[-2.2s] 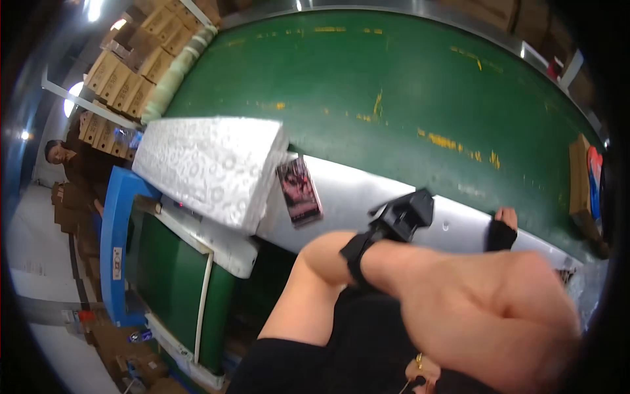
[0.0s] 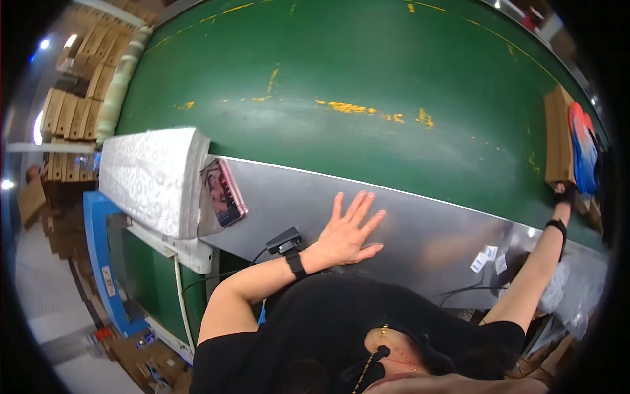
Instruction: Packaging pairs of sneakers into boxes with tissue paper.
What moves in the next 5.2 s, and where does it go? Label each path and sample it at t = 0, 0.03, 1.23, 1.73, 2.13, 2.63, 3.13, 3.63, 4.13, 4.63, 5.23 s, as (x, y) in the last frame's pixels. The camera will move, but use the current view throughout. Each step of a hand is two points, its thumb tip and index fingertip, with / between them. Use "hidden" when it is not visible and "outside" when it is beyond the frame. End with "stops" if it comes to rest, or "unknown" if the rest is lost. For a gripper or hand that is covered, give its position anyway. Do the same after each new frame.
brown cardboard shoebox: (559, 138) (559, 137) (385, 131) (385, 131) (385, 131) (372, 121) (366, 101) (370, 92) (345, 85) (371, 88) (362, 87)
blue and orange sneaker with tag: (581, 148) (582, 148) (360, 105) (357, 107) (354, 80) (345, 102) (501, 98) (458, 165) stops
blue and orange sneaker: (593, 148) (593, 147) (417, 87) (413, 94) (417, 81) (366, 76) (524, 83) (484, 191) stops
left hand: (379, 246)/(381, 211) (380, 247)/(383, 212) (378, 239)/(377, 213) (359, 105)/(351, 73) (342, 18)/(334, 12) (332, 120)/(323, 119) (319, 120)/(318, 126) (355, 101)/(335, 86) (322, 113)/(312, 89) (287, 123)/(287, 105) (213, 139)/(220, 127)
right hand: (569, 179)/(563, 182) (568, 178)/(562, 181) (474, 109)/(467, 99) (431, 72)/(434, 55) (410, 22)/(418, 24) (382, 96)/(381, 50) (526, 116)/(530, 97) (412, 168)/(423, 125) (375, 160)/(388, 123) (528, 131)/(514, 117) (353, 153)/(351, 128)

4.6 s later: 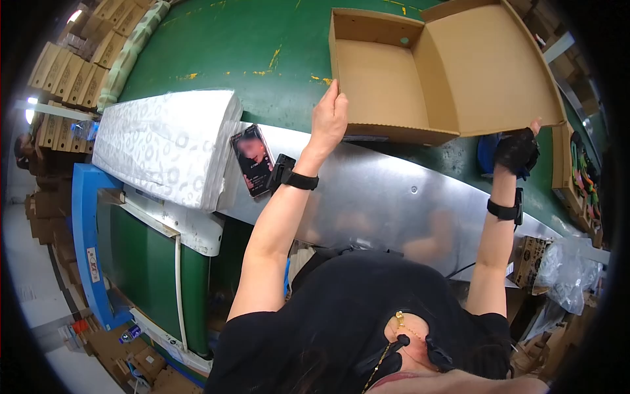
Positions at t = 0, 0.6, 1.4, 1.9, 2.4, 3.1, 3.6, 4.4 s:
brown cardboard shoebox: (423, 79) (417, 76) (418, 78) (440, 91) (440, 91) (405, 110) (413, 111) (426, 60)
blue and orange sneaker with tag: (488, 153) (488, 153) (488, 153) (488, 153) (488, 153) (488, 153) (497, 184) (349, 116)
patterned white tissue sheet: (160, 146) (160, 146) (164, 143) (192, 76) (373, 29) (435, 63) (429, 62) (427, 39)
left hand: (347, 93)/(342, 80) (267, 96)/(270, 89) (180, 148)/(175, 149) (110, 40)/(126, 28) (413, 56)/(403, 21) (299, 86)/(304, 105) (301, 101)/(303, 100) (369, 84)/(361, 73)
right hand: (532, 128)/(522, 117) (398, 132)/(396, 110) (404, 132)/(396, 121) (377, 137)/(369, 88) (506, 54)/(509, 62) (513, 143)/(511, 141) (516, 206)/(514, 196) (363, 102)/(366, 98)

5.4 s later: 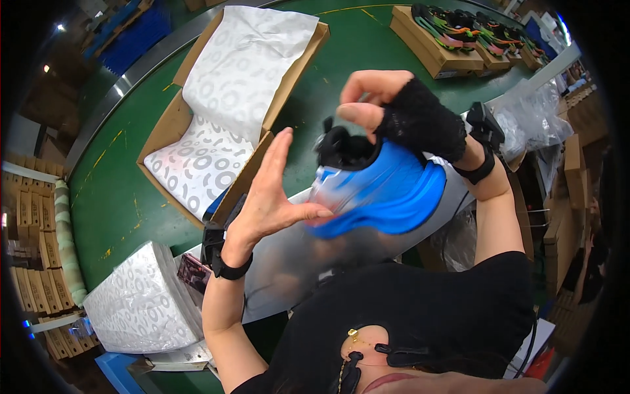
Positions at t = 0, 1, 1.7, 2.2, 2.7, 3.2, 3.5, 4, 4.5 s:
brown cardboard shoebox: (222, 128) (227, 120) (215, 148) (230, 149) (131, 322) outside outside hidden hidden
blue and orange sneaker: (374, 187) (207, 133) hidden hidden hidden hidden hidden hidden hidden
brown cardboard shoebox: (430, 47) (430, 47) (430, 47) (430, 47) (430, 47) (430, 47) (417, 44) (397, 51) (336, 117)
black, green and orange sneaker: (440, 28) (440, 28) (440, 28) (440, 28) (440, 28) (440, 28) (435, 29) (419, 38) (306, 93)
left hand: (328, 215)/(290, 134) (187, 133)/(213, 139) (184, 183)/(199, 182) (196, 183)/(218, 166) (161, 374)/(150, 358) (287, 252)/(266, 237) (338, 233)/(307, 208) (337, 234)/(305, 207) (296, 222)/(277, 205)
right hand: (344, 116)/(350, 114) (267, 109)/(270, 111) (291, 134)/(264, 134) (312, 116)/(279, 118) (354, 125)/(320, 113) (394, 78)/(394, 72) (447, 62)/(445, 66) (429, 65)/(423, 72) (307, 179)/(308, 188)

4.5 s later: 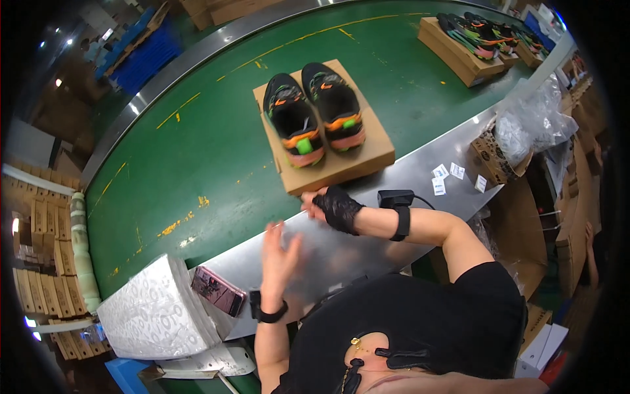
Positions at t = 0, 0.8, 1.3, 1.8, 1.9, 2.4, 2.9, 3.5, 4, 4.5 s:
brown cardboard shoebox: (327, 138) (297, 164) (297, 164) (279, 146) (280, 143) (274, 120) (276, 131) (254, 141) (233, 131) (226, 140)
black, green and orange sneaker: (293, 118) (252, 129) (247, 151) (298, 100) (335, 74) (396, 106) stops
black, green and orange sneaker: (334, 105) (292, 107) (277, 125) (327, 79) (363, 65) (411, 91) stops
left hand: (298, 239)/(280, 224) (232, 92)/(227, 92) (251, 182)/(241, 183) (256, 179)/(259, 183) (255, 181)/(258, 184) (262, 135)/(250, 144) (231, 187)/(225, 177) (228, 196)/(219, 175) (261, 163)/(242, 145) (245, 178)/(227, 157)
right hand: (305, 198)/(307, 207) (275, 70)/(285, 68) (281, 129)/(277, 107) (339, 79)/(328, 66) (373, 69)/(365, 54) (344, 161)/(332, 117) (308, 182)/(298, 137) (294, 183)/(284, 143) (283, 169)/(287, 129) (274, 181)/(269, 144)

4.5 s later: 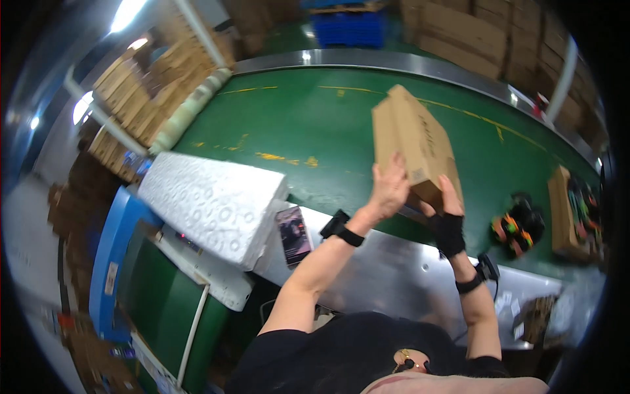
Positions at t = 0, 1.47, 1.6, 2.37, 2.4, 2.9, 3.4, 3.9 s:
brown cardboard shoebox: (413, 148) (436, 191) stops
black, green and orange sneaker: (512, 231) (512, 231) (512, 231) (512, 231) (512, 231) (512, 231) (512, 224) (511, 217)
small white desiccant packet: hidden hidden (503, 270) (376, 182) (376, 182) (376, 182) hidden hidden
patterned white tissue sheet: (212, 205) (212, 205) (212, 205) (214, 205) (213, 207) (382, 124) (409, 154) (442, 162)
left hand: (407, 183)/(407, 159) (337, 192)/(334, 184) (278, 184)/(280, 179) (201, 196)/(200, 199) (194, 191)/(192, 194) (375, 89)/(375, 95) (384, 171)/(391, 145) (321, 163)/(320, 167)
right hand: (424, 203)/(443, 177) (493, 298)/(496, 297) (501, 276)/(504, 275) (412, 253)/(411, 239) (421, 243)/(420, 230) (392, 189)/(391, 158) (507, 152)/(505, 155) (517, 216)/(518, 211)

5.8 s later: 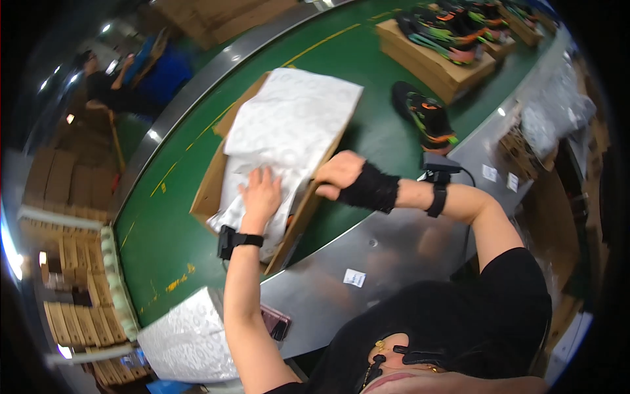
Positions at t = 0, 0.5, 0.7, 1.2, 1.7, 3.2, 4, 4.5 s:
brown cardboard shoebox: (276, 187) (263, 177) (263, 177) (263, 177) (254, 192) (216, 236) hidden hidden
black, green and orange sneaker: (424, 116) (417, 113) (424, 149) (341, 241) (231, 195) hidden hidden hidden
patterned white tissue sheet: (281, 148) (261, 157) (261, 157) (261, 157) (261, 157) hidden hidden hidden
brown cardboard shoebox: (431, 64) (431, 64) (431, 64) (431, 64) (431, 64) (431, 64) (359, 140) (303, 222)
black, green and orange sneaker with tag: (438, 37) (438, 37) (438, 37) (438, 37) (438, 37) (438, 37) (332, 122) (252, 208)
black, green and orange sneaker: (453, 24) (453, 24) (453, 24) (453, 24) (453, 24) (453, 24) (379, 103) (284, 188)
left hand: (274, 184)/(265, 175) (273, 175)/(265, 168) (333, 191)/(308, 159) (320, 255)/(300, 217) (211, 197)/(230, 188) (204, 283)/(216, 261) (218, 281)/(215, 269) (240, 197)/(230, 184)
right hand: (322, 194)/(322, 184) (421, 142)/(427, 136) (431, 152)/(436, 145) (328, 169)/(312, 158) (308, 163)/(307, 166) (382, 122)/(389, 97) (342, 188)/(348, 197) (278, 159)/(276, 145)

